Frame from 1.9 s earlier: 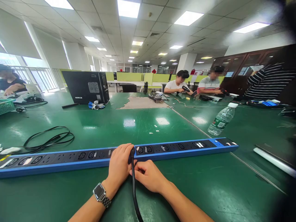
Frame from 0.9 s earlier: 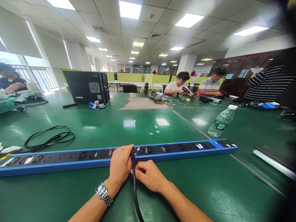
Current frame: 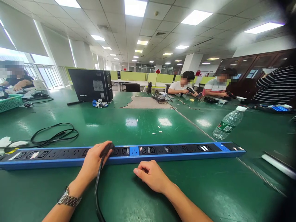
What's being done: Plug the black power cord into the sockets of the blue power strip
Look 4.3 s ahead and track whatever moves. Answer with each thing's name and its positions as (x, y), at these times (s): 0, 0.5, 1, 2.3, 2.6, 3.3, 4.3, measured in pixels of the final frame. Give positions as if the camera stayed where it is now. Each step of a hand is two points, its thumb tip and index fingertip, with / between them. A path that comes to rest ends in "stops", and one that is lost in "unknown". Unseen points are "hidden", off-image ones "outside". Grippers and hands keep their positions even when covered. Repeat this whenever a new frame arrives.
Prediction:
thick black power cord with plug: (98, 177) (86, 175) (85, 176) (93, 178) stops
left hand: (111, 150)/(111, 143) (102, 149)/(102, 143) (104, 151)/(104, 145) (112, 151)/(106, 147) (111, 151)/(106, 146) (111, 150)/(106, 146) (109, 152)/(106, 148)

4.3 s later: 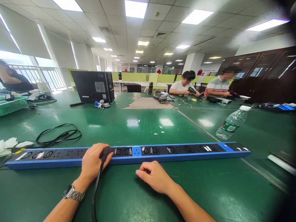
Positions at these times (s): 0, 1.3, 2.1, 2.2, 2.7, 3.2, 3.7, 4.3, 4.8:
thick black power cord with plug: (98, 178) (123, 176) (127, 175) (125, 175) (123, 175) (120, 174) (131, 177) (138, 179) (139, 178)
left hand: (112, 152)/(109, 149) (135, 149)/(134, 145) (136, 148)/(135, 145) (135, 147)/(134, 144) (134, 148)/(132, 143) (132, 149)/(130, 143) (138, 150)/(135, 145) (137, 154)/(140, 147) (134, 154)/(137, 145)

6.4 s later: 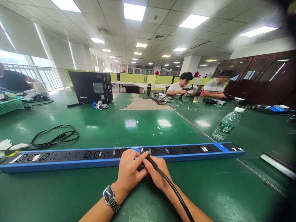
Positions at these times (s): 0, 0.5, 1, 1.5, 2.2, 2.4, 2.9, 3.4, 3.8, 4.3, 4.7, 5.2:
thick black power cord with plug: (166, 178) (187, 172) (183, 172) (180, 173) (178, 175) (176, 175) (176, 176) (179, 176) (144, 185) (126, 179) (132, 178) (139, 179)
left hand: (144, 162)/(148, 152) (140, 157)/(142, 150) (139, 157)/(142, 151) (139, 157)/(141, 151) (136, 157)/(139, 152) (136, 157)/(139, 152) (138, 158)/(140, 153) (142, 161)/(145, 152) (149, 167)/(147, 156) (133, 152)/(131, 149) (137, 152)/(135, 147) (139, 154)/(136, 147)
right hand: (143, 160)/(144, 169) (170, 143)/(167, 148) (164, 146)/(163, 149) (163, 147)/(161, 147) (161, 150)/(161, 148) (160, 151)/(161, 148) (159, 152)/(164, 150) (162, 152)/(166, 149) (149, 164)/(151, 158) (155, 158)/(155, 157) (157, 157)/(155, 163) (156, 158)/(155, 165)

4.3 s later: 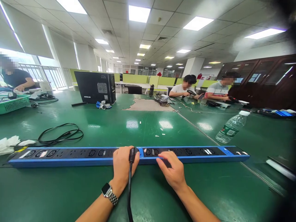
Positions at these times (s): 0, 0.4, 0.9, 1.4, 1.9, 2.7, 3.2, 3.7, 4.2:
thick black power cord with plug: (130, 178) (136, 177) (142, 178) (143, 179) (143, 179) (143, 181) (143, 181) (126, 175) (74, 171)
left hand: (136, 152)/(134, 149) (141, 152)/(139, 147) (142, 154)/(140, 147) (139, 154)/(140, 148) (139, 154)/(141, 147) (138, 155)/(141, 149) (139, 153)/(141, 148) (136, 146)/(132, 142) (96, 137)/(93, 134)
right hand: (158, 159)/(158, 157) (161, 158)/(159, 163) (159, 158)/(159, 166) stops

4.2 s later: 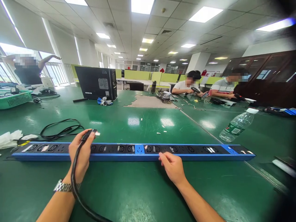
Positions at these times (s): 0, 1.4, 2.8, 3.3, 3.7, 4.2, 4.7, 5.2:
thick black power cord with plug: (74, 166) (100, 174) (101, 174) (98, 171) (138, 175) (141, 176) stops
left hand: (96, 132)/(93, 130) (115, 150)/(115, 144) (116, 149)/(115, 143) (118, 144)/(115, 139) (142, 147)/(139, 143) (144, 149)/(143, 143) (136, 153)/(141, 143) (132, 155)/(137, 143)
right hand: (160, 153)/(160, 163) (159, 154)/(159, 163) (160, 154)/(159, 163) (159, 154)/(159, 163) (159, 153)/(159, 162) (159, 153)/(159, 163) (141, 160)/(141, 147) (139, 155)/(138, 151)

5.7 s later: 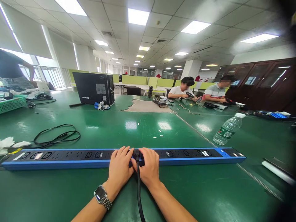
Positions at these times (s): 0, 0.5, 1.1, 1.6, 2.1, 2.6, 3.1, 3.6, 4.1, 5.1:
thick black power cord with plug: (139, 181) (139, 181) (139, 179) (140, 180) (160, 176) (183, 175) (179, 176) (176, 178) (177, 177) (194, 175)
right hand: (136, 158)/(139, 150) (136, 155)/(137, 151) (137, 154)/(137, 151) (135, 152)/(138, 152) (144, 144)/(144, 145) (167, 146)/(166, 147) (162, 148)/(161, 148) (160, 151)/(159, 149) (160, 149)/(160, 149) (175, 146)/(169, 146)

